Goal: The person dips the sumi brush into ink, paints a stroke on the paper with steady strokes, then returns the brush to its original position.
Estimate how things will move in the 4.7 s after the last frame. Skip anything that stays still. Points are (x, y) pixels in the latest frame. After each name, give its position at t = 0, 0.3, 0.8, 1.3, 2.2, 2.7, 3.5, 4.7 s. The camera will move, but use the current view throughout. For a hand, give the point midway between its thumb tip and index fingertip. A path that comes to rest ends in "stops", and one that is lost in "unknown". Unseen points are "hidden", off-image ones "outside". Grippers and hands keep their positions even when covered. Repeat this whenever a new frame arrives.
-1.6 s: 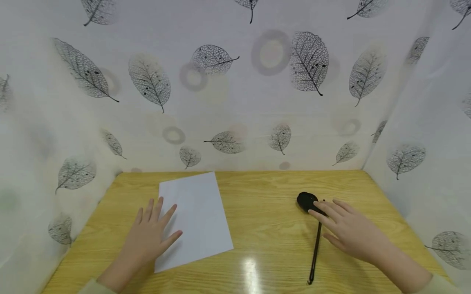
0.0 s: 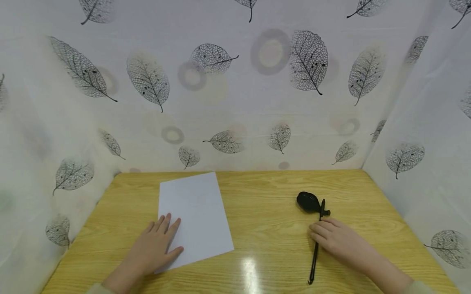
white sheet of paper: (194, 220) (197, 220) (206, 219) (214, 218) (229, 220) (234, 219) hidden hidden
dark sumi brush: (316, 243) (317, 242) (317, 242) (313, 238) (315, 227) (319, 217) (326, 201) (341, 191)
left hand: (181, 235) (184, 235) (193, 234) (200, 233) (213, 234) (217, 232) unknown
right hand: (313, 237) (315, 239) (314, 237) (314, 235) (317, 222) (322, 211) (324, 196) (332, 191)

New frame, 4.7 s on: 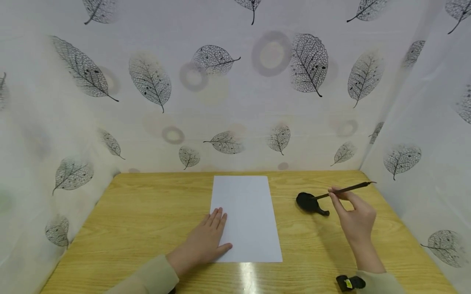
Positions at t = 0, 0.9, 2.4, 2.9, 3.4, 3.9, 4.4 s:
dark sumi brush: (341, 191) (341, 192) (346, 191) (348, 191) (352, 193) (352, 192) (357, 193)
right hand: (331, 192) (332, 194) (337, 189) (341, 190) (346, 192) (346, 191) (350, 192)

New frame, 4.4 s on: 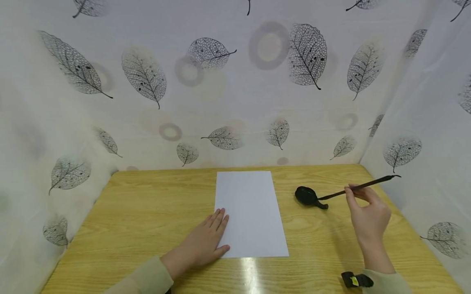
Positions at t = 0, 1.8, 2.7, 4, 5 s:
dark sumi brush: (356, 188) (348, 188) (353, 185) (317, 173) (285, 173)
right hand: (349, 187) (344, 186) (345, 183) (308, 174) (278, 175)

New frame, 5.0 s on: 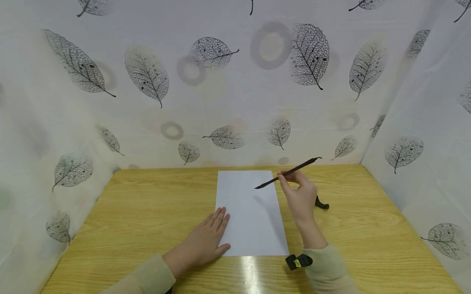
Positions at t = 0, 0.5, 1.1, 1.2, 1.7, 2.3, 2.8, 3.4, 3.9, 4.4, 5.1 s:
dark sumi brush: (286, 173) (276, 176) (263, 178) (262, 178) (254, 180) (252, 182) (252, 182) (250, 182) (252, 182) (258, 182) (276, 180)
right hand: (280, 175) (269, 177) (257, 179) (255, 179) (248, 181) (246, 184) (246, 185) (244, 185) (247, 184) (253, 183) (270, 182)

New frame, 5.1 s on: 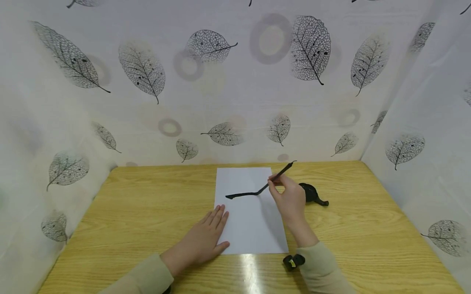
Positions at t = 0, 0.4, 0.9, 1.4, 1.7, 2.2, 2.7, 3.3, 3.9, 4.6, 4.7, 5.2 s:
dark sumi brush: (275, 178) (284, 179) (291, 181) (292, 180) (292, 181) (290, 181) (294, 178) (304, 178) (305, 192) (308, 206) (309, 207) (312, 214)
right hand: (269, 180) (278, 181) (285, 184) (287, 184) (285, 185) (283, 184) (287, 180) (299, 179) (304, 186) (308, 199) (309, 200) (313, 208)

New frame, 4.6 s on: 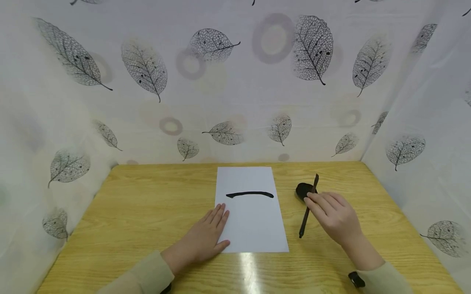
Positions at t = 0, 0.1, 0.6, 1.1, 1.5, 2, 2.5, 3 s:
dark sumi brush: (309, 206) (310, 207) (313, 213) (318, 221) (317, 229) stops
right hand: (309, 198) (310, 200) (314, 207) (319, 217) (317, 226) (316, 229) stops

